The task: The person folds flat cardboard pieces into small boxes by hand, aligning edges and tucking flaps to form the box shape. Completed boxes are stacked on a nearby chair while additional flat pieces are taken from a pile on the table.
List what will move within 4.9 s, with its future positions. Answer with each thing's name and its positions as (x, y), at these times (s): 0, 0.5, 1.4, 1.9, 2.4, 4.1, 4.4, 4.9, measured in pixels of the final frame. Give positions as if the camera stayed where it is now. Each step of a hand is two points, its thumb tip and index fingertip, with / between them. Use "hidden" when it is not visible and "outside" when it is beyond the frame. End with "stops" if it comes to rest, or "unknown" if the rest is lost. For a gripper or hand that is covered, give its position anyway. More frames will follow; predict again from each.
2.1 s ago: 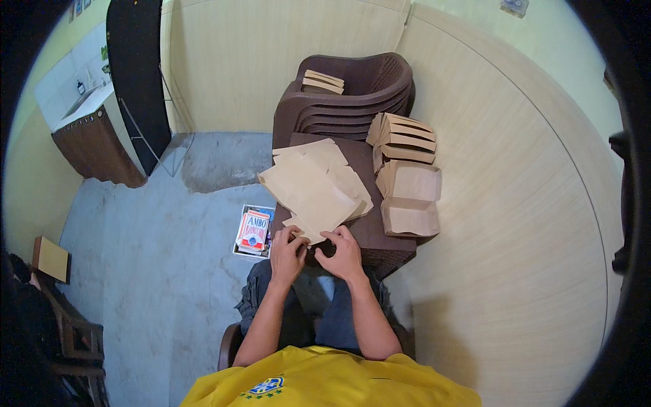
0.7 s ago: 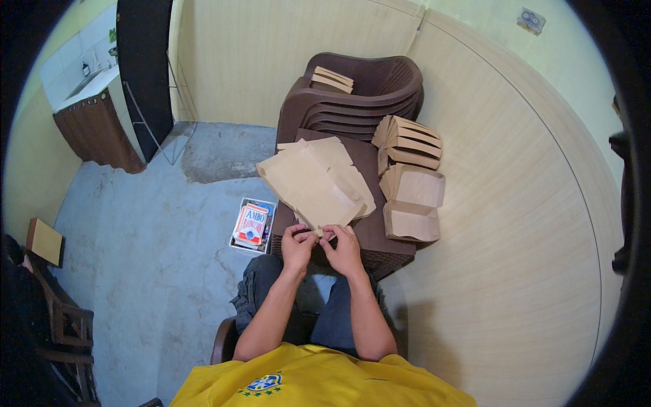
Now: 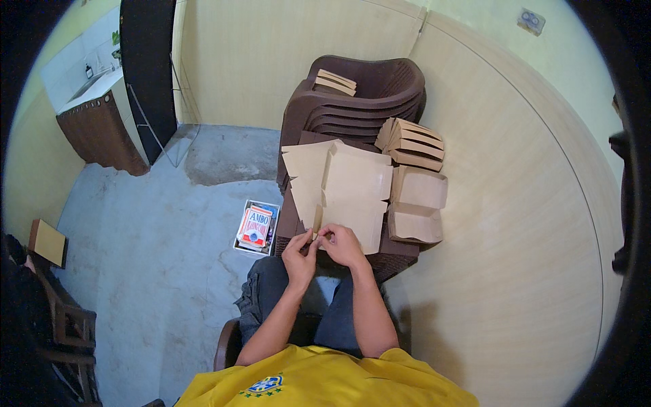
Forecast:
brown cardboard box blank: (353, 199) (360, 203) (343, 215) (330, 210) (318, 212) (312, 220) stops
left hand: (316, 241)/(310, 229) (309, 235)/(306, 230) (308, 246)/(301, 247) (356, 207)/(341, 212) (349, 219)/(347, 219) (340, 234)/(341, 225) stops
right hand: (319, 238)/(322, 235) (314, 237)/(316, 237) (376, 227)/(386, 223) (364, 230)/(366, 222) (358, 228)/(362, 228) (344, 232)/(352, 227) stops

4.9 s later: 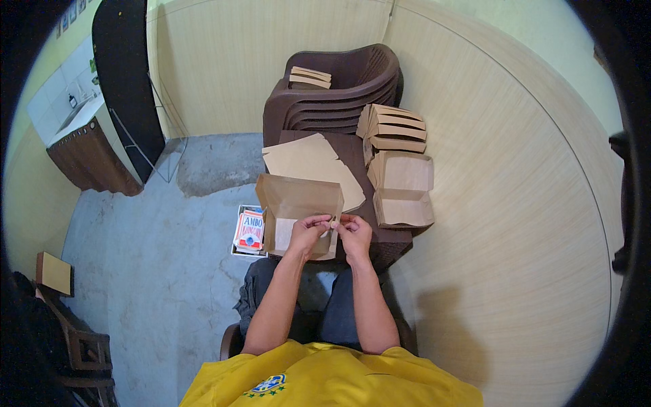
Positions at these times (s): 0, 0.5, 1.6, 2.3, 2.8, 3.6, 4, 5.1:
brown cardboard box blank: (299, 215) (302, 213) (309, 221) (338, 206) (340, 211) (338, 214) (341, 226) (331, 218)
left hand: (328, 223)/(330, 215) (325, 220)/(330, 218) (276, 227)/(250, 218) (306, 240)/(297, 223) (299, 227)/(296, 220) (301, 232)/(295, 225) (304, 234)/(296, 230) (298, 235)/(293, 226)
right hand: (332, 224)/(338, 218) (334, 221)/(338, 219) (338, 216)/(345, 209) (295, 211)/(307, 210) (308, 226)/(309, 218) (308, 233)/(306, 225) (308, 232)/(307, 229) (319, 225)/(327, 225)

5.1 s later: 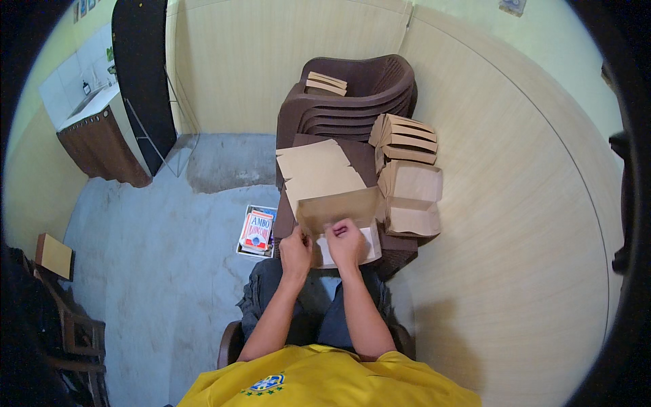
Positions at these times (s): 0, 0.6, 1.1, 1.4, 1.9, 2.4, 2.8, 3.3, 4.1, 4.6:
brown cardboard box blank: (341, 222) (328, 225) (304, 215) (300, 219) (298, 222) (294, 221) (294, 222) (295, 226) (326, 202) (317, 202)
left hand: (307, 236)/(303, 228) (299, 222)/(278, 208) (342, 210)/(340, 208) (342, 220)/(342, 217) (341, 220)/(340, 219) (334, 222)/(333, 220) (334, 222)/(334, 221) (337, 225)/(337, 223) (342, 256)/(347, 248) (348, 232)/(345, 221)
right hand: (329, 228)/(336, 229) (373, 212)/(375, 211) (354, 216)/(354, 216) (347, 217)/(348, 218) (348, 219)/(349, 220) (341, 222)/(342, 222) (341, 224)/(344, 222) (344, 228)/(344, 225) (346, 226)/(360, 204) (359, 225)/(365, 211)

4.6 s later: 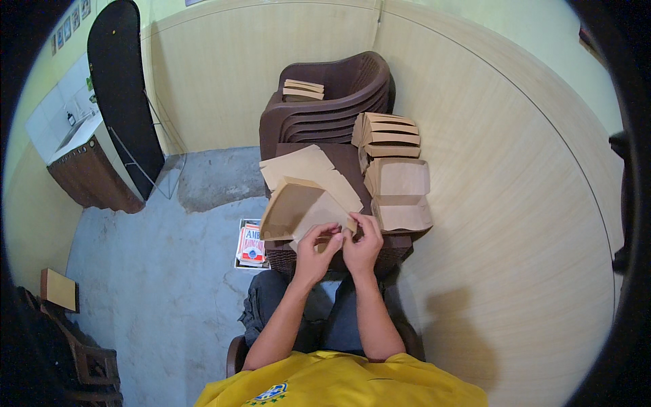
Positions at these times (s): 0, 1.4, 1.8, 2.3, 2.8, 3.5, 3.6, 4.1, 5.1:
brown cardboard box blank: (303, 211) (286, 236) (286, 233) (282, 236) (280, 240) (269, 244) (271, 247) (270, 246) (373, 188)
left hand: (337, 236)/(333, 226) (324, 246)/(319, 242) (322, 248)/(315, 243) (319, 247)/(311, 240) (321, 249)/(320, 243) (312, 240)/(309, 235) (310, 236)/(307, 232) (313, 235)/(309, 232) (339, 191)/(337, 189)
right hand: (348, 228)/(352, 214) (336, 238)/(335, 235) (332, 239)/(333, 236) (329, 239)/(329, 237) (327, 241)/(328, 235) (318, 240)/(317, 234) (317, 243)/(314, 232) (318, 245)/(319, 225) (414, 244)/(419, 216)

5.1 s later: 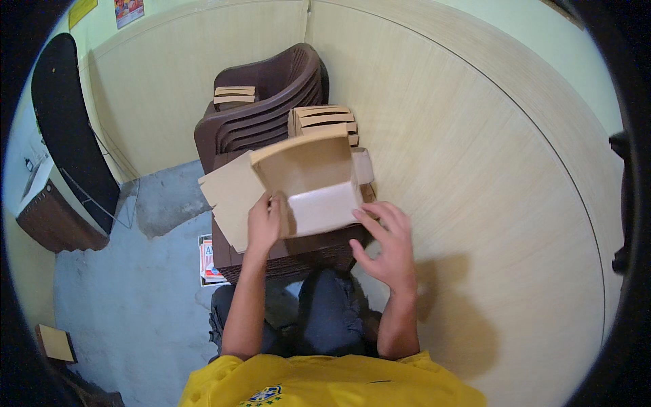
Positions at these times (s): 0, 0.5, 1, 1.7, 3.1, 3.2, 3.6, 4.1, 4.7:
brown cardboard box blank: (310, 186) (351, 190) (347, 191) stops
left hand: (274, 197)/(273, 194) (321, 198)/(314, 185) (343, 233)/(338, 221) (342, 233)/(341, 228) (268, 239)/(258, 223) stops
right hand: (358, 241)/(356, 212) (362, 226)/(359, 222) (351, 233)/(352, 226) (348, 229)/(349, 226) (356, 207)/(355, 204) (352, 219)/(351, 209) (364, 232)/(361, 225) (358, 231)/(352, 226) (339, 232)/(329, 219)

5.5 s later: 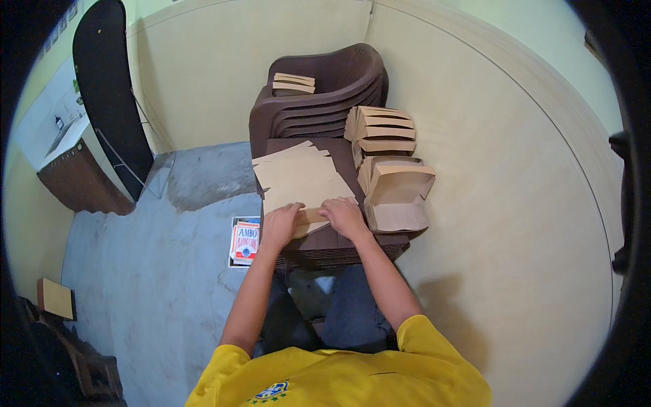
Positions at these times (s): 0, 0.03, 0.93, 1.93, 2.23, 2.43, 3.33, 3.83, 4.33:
brown cardboard box blank: (303, 186) (302, 186) (280, 202) (278, 204) (283, 208) (281, 208) (273, 216) (277, 214) (288, 222)
pile of flat cardboard blanks: (301, 152) (301, 152) (301, 152) (301, 152) (301, 152) (292, 159) (312, 185) (314, 185) (307, 175)
left hand: (301, 216)/(301, 208) (300, 213)/(301, 204) (312, 207)/(311, 193) (312, 206)/(311, 190) (309, 206)/(307, 190) (308, 209)/(307, 191) (297, 218)/(299, 199) (300, 206)/(287, 190) (295, 228)/(285, 206)
right hand: (321, 217)/(325, 209) (320, 214)/(325, 205) (307, 239)/(322, 217) (307, 215)/(327, 196) (324, 187)/(341, 173) (327, 185)/(346, 172) (338, 216)/(353, 206) (335, 220)/(351, 209) (340, 223)/(351, 208)

